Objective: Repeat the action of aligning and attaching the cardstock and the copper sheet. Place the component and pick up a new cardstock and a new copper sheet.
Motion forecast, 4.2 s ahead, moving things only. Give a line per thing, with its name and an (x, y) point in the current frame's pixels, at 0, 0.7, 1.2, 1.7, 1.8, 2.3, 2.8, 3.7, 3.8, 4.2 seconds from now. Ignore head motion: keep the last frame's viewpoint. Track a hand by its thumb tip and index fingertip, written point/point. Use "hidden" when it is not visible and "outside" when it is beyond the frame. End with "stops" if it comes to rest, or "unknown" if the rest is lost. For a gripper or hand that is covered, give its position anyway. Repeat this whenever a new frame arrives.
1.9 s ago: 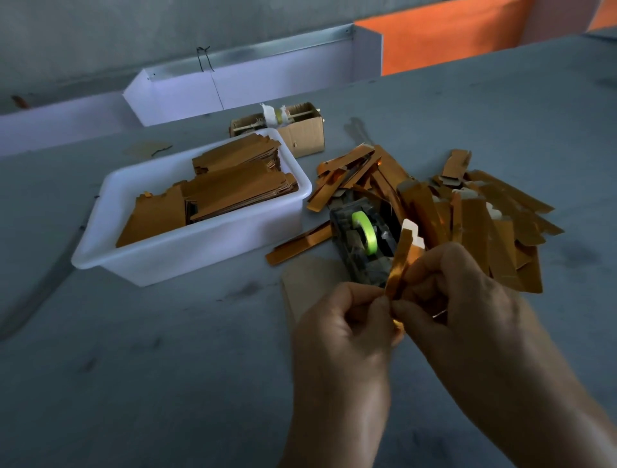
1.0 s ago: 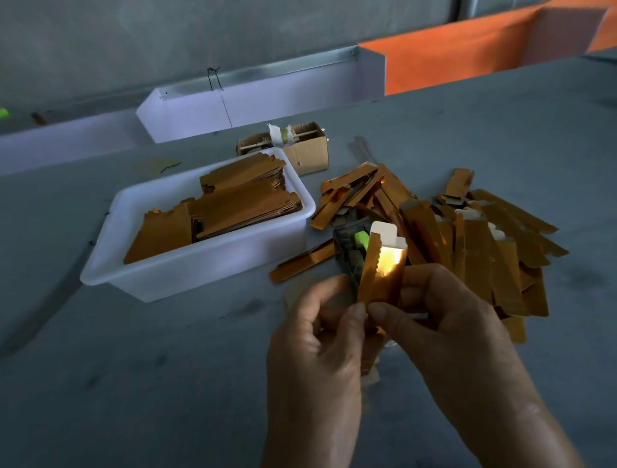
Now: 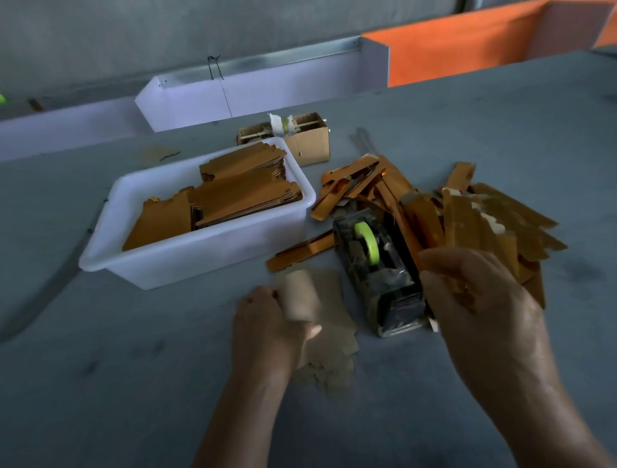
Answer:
gold foil carton blank: (304, 309) (317, 317) (335, 329) (337, 318) (345, 321) (359, 352) (370, 333) (334, 341) (334, 337) (384, 308)
left hand: (318, 322)/(279, 300) (331, 325)/(326, 297) (352, 322)/(337, 299) (363, 302)/(362, 309) (359, 302)/(371, 315) (358, 322)/(356, 327) (347, 381)/(352, 322) (323, 336)/(323, 344) (324, 330)/(324, 340) (376, 304)/(379, 312)
right hand: (427, 274)/(418, 258) (339, 313)/(347, 279) (353, 331)/(347, 320) (366, 313)/(356, 311) (364, 316)/(352, 307) (369, 329)/(346, 317) (366, 324)/(351, 317) (424, 269)/(422, 275) (421, 267)/(416, 279) (387, 277)/(388, 285)

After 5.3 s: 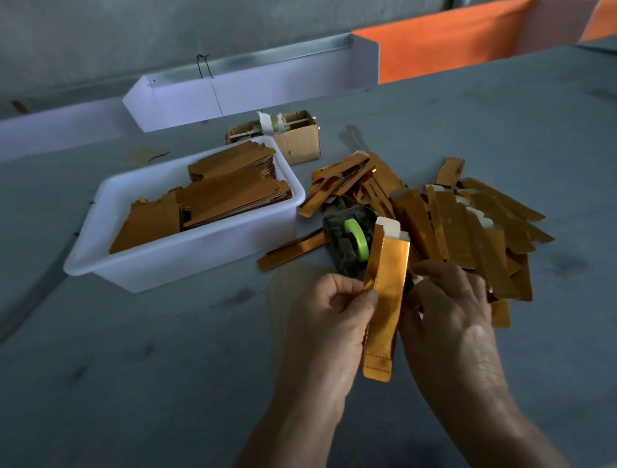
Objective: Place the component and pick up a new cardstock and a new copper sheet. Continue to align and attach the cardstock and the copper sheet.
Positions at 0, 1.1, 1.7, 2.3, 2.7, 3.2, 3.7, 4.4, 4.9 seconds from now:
gold foil carton blank: (386, 299) (388, 316) (386, 293) (432, 247) (425, 246) stops
gold foil carton blank: (289, 294) (289, 294) (289, 294) (289, 294) (305, 311) (301, 323) (307, 315) (270, 298) (303, 315)
left hand: (375, 286)/(378, 294) (387, 308)/(392, 308) (365, 303)/(383, 313) (312, 285)/(302, 269) (290, 309)/(271, 299) (268, 312)/(273, 315) (309, 302)/(279, 304) (274, 296)/(282, 283) (336, 305)/(324, 289)
right hand: (399, 303)/(402, 307) (380, 307)/(398, 284) (357, 292)/(396, 270) (425, 234)/(420, 231) (411, 267)/(411, 245) (368, 280)/(363, 263) (369, 285)/(361, 269) (358, 282)/(352, 267) (335, 317)/(328, 305)

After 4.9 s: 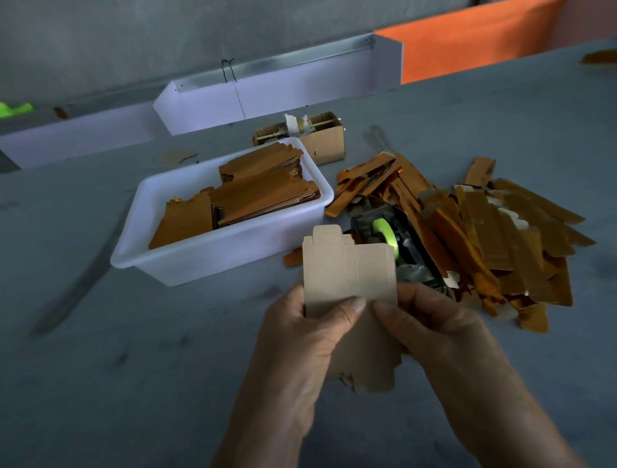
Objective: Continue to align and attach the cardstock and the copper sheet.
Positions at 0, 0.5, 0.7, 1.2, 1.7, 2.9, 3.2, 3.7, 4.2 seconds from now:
gold foil carton blank: (351, 307) (354, 310) (372, 331) (390, 338) (400, 323) (411, 290) (406, 290) (420, 282) (422, 287)
left hand: (371, 302)/(357, 286) (367, 294)/(376, 314) (371, 307)/(388, 325) (382, 312)/(375, 313) (379, 376)/(380, 343) (385, 281)/(398, 292) (384, 279)/(393, 289) (400, 267)/(403, 274) (401, 272)/(408, 277)
right hand: (370, 313)/(362, 302) (369, 304)/(358, 304) (384, 314)/(387, 292) (380, 302)/(375, 292) (372, 307)/(370, 316) (405, 274)/(411, 286) (421, 274)/(420, 283) (419, 294)/(425, 302) (456, 280)/(445, 276)

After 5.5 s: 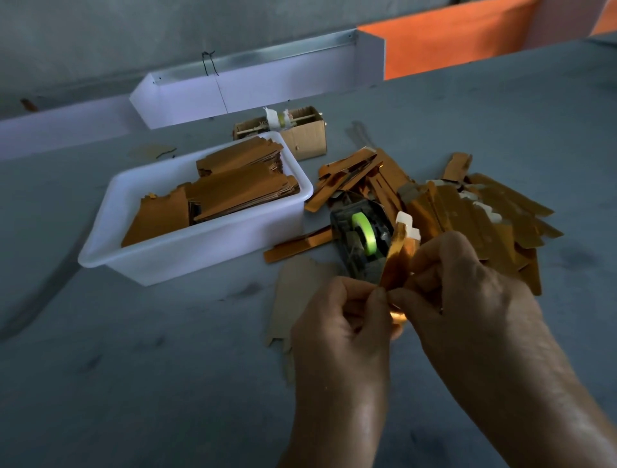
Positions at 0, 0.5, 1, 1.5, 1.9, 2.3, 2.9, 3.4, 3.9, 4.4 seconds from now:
gold foil carton blank: (396, 280) (374, 299) (467, 220) (488, 231) stops
gold foil carton blank: (296, 297) (296, 297) (296, 297) (285, 296) (312, 299) (325, 308) (324, 307) (356, 348) (365, 317) (347, 340)
left hand: (382, 286)/(394, 299) (362, 297)/(372, 306) (309, 291)/(284, 287) (288, 300)/(271, 308) (318, 327)/(311, 306) (329, 309)/(315, 295) (346, 306)/(355, 307) (360, 328)/(364, 313) (343, 351)/(343, 321) (343, 330)/(342, 331)
right hand: (377, 282)/(411, 258) (363, 311)/(370, 300) (467, 207)/(463, 196) (419, 257)/(412, 235) (335, 306)/(329, 294) (342, 313)/(338, 313) (342, 303)/(345, 292) (345, 315)/(340, 303) (346, 303)/(342, 311) (337, 302)/(335, 298)

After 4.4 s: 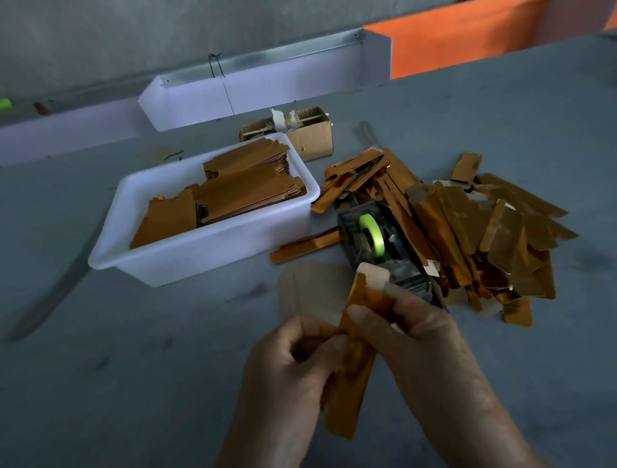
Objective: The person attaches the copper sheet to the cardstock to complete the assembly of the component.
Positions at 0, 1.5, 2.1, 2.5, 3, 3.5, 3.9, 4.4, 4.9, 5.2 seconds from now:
gold foil carton blank: (357, 347) (401, 294) (413, 298) (403, 310) (400, 309) (384, 277) (376, 296) (467, 232) (464, 237) (464, 237)
gold foil carton blank: (312, 294) (312, 294) (312, 294) (312, 294) (312, 294) (312, 294) (312, 294) (312, 294) (301, 295) (301, 304)
left hand: (351, 334)/(350, 335) (389, 280)/(390, 290) (404, 288)/(404, 289) (397, 299)/(402, 299) (387, 296)/(400, 304) (374, 284)/(382, 290) (364, 290)/(375, 298) (322, 308)/(288, 306) (317, 300)/(278, 290) (317, 307)/(292, 286)
right hand: (345, 306)/(343, 302) (403, 293)/(409, 302) (429, 313)/(402, 296) (401, 305)/(411, 268) (388, 307)/(410, 288) (376, 298)/(430, 266) (379, 302)/(375, 288) (467, 227)/(469, 208) (446, 257)/(438, 243) (414, 281)/(400, 270)

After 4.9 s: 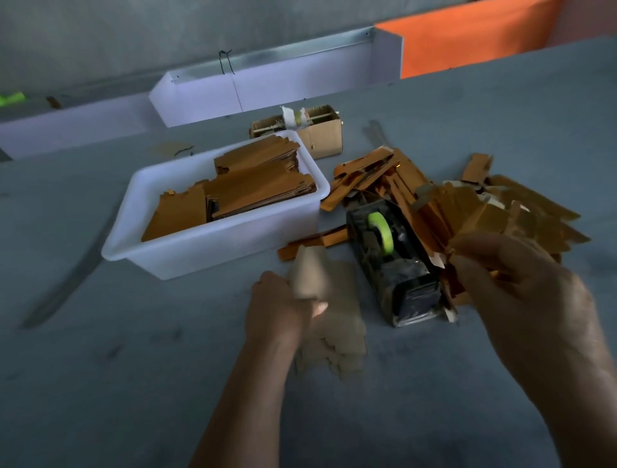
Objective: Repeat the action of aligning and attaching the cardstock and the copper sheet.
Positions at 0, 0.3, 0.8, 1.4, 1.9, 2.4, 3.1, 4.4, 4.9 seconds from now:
gold foil carton blank: (313, 290) (322, 295) (346, 327) (348, 316) (379, 347) (390, 321) (364, 339) (413, 291) (429, 288)
left hand: (324, 297)/(285, 286) (327, 303)/(301, 282) (372, 315)/(357, 289) (379, 294)/(383, 317) (381, 323)/(384, 318) (372, 319)/(389, 319) (353, 339)/(362, 339) (398, 289)/(401, 291) (410, 277)/(414, 282)
right hand: (457, 257)/(449, 242) (425, 279)/(411, 268) (371, 326)/(362, 319) (382, 308)/(364, 311) (389, 313)/(370, 306) (377, 308)/(370, 304) (408, 284)/(389, 284) (414, 288)/(421, 298) (435, 294)/(434, 293)

